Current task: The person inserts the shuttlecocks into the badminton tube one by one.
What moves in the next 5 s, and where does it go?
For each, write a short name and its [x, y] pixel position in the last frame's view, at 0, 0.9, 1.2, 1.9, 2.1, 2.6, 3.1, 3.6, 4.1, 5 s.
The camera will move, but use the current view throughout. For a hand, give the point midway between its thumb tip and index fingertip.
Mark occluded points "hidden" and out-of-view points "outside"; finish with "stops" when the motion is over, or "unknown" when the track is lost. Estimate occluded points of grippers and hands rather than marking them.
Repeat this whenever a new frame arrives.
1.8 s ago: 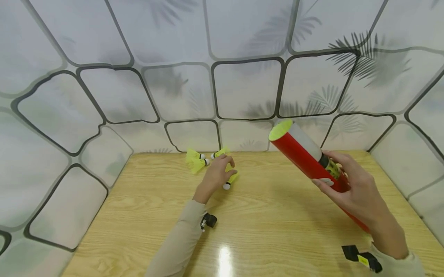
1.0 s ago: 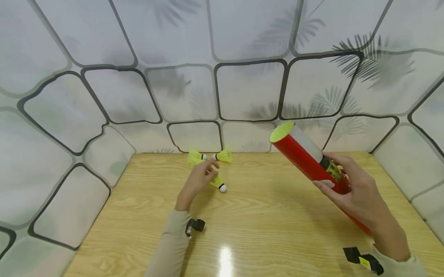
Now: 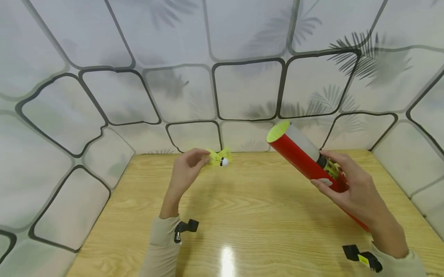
red badminton tube: [320, 171] [310, 172] [306, 173] [302, 178] [300, 179] [300, 180] [299, 180] [299, 180] [298, 180] [305, 162]
yellow shuttlecock: [218, 159] [209, 147] [213, 146] [232, 149] [235, 150] [239, 151] [242, 149] [243, 148] hidden hidden
left hand: [210, 157] [200, 149] [203, 149] [223, 153] [229, 154] [235, 157] [240, 160] [242, 161] [241, 162] [213, 149]
right hand: [318, 170] [307, 173] [302, 175] [291, 177] [290, 177] [288, 179] [286, 180] [286, 179] [286, 179] [298, 161]

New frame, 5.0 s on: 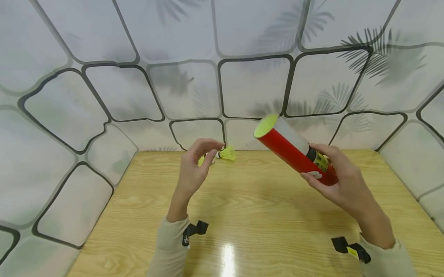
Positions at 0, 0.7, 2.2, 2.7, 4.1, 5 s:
red badminton tube: [314, 162] [320, 154] [326, 153] [326, 155] [312, 161] [295, 166]
yellow shuttlecock: [227, 155] [227, 155] [230, 160] [228, 163] [226, 147] [219, 140]
left hand: [219, 148] [224, 151] [229, 160] [225, 160] [212, 146] [203, 141]
right hand: [306, 161] [317, 151] [324, 151] [323, 152] [309, 158] [288, 166]

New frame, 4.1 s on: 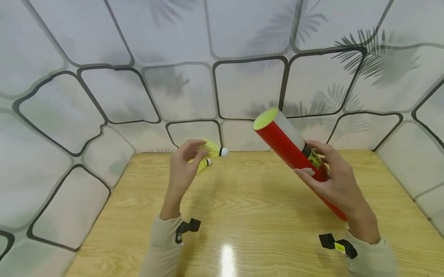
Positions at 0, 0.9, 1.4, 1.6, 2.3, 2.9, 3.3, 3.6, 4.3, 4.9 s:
red badminton tube: [307, 162] [289, 167] [284, 170] [283, 171] [282, 173] [282, 174] [284, 173] [283, 173] [289, 171] [292, 168]
yellow shuttlecock: [214, 150] [209, 142] [216, 143] [220, 145] [225, 145] [227, 144] hidden hidden hidden hidden
left hand: [207, 147] [198, 143] [206, 146] [212, 148] [223, 151] [226, 154] [227, 155] [227, 156] [206, 150] [197, 156]
right hand: [304, 159] [283, 166] [276, 170] [274, 170] [271, 171] [271, 172] [272, 173] [271, 173] [279, 169] [284, 167]

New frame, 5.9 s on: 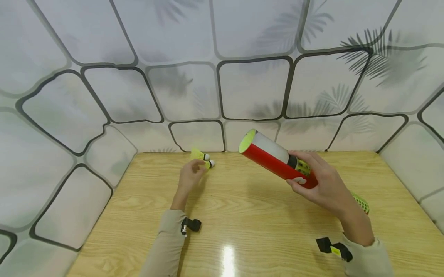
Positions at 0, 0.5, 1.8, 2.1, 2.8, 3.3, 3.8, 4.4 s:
red badminton tube: [297, 169] [297, 169] [296, 170] [294, 170] [291, 172] [288, 175] stops
yellow shuttlecock: [207, 164] [208, 164] [203, 145] [206, 144] [218, 146] [224, 149] [227, 149] [228, 149]
left hand: [206, 165] [204, 162] [198, 147] [200, 147] [213, 151] [219, 153] [225, 156] [229, 158]
right hand: [289, 168] [290, 168] [288, 168] [286, 169] [282, 170] [278, 173] [276, 175] [275, 175]

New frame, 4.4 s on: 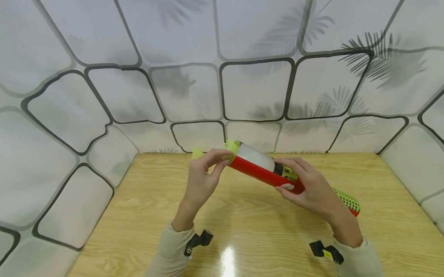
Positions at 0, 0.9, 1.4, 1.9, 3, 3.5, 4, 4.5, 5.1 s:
red badminton tube: [288, 176] [290, 177] [290, 177] [289, 177] [294, 173] [298, 171] stops
left hand: [232, 158] [233, 160] [233, 159] [233, 161] [220, 152] [199, 148] [198, 154] stops
right hand: [276, 176] [277, 175] [277, 176] [276, 177] [284, 173] [288, 170] [292, 169] stops

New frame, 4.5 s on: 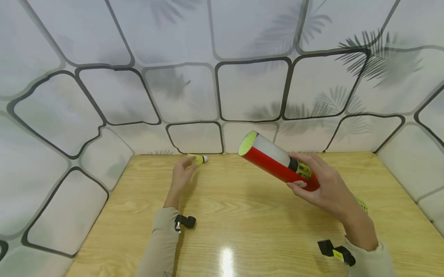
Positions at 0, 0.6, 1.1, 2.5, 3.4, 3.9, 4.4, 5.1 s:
red badminton tube: [298, 171] [298, 171] [299, 171] [293, 174] [290, 176] stops
yellow shuttlecock: [198, 159] [201, 161] [202, 150] [215, 151] [230, 153] [235, 155] stops
left hand: [197, 161] [196, 158] [194, 148] [202, 151] [218, 156] [227, 160] [231, 162] [233, 163]
right hand: [290, 170] [291, 170] [290, 170] [284, 173] [280, 175] [277, 177] stops

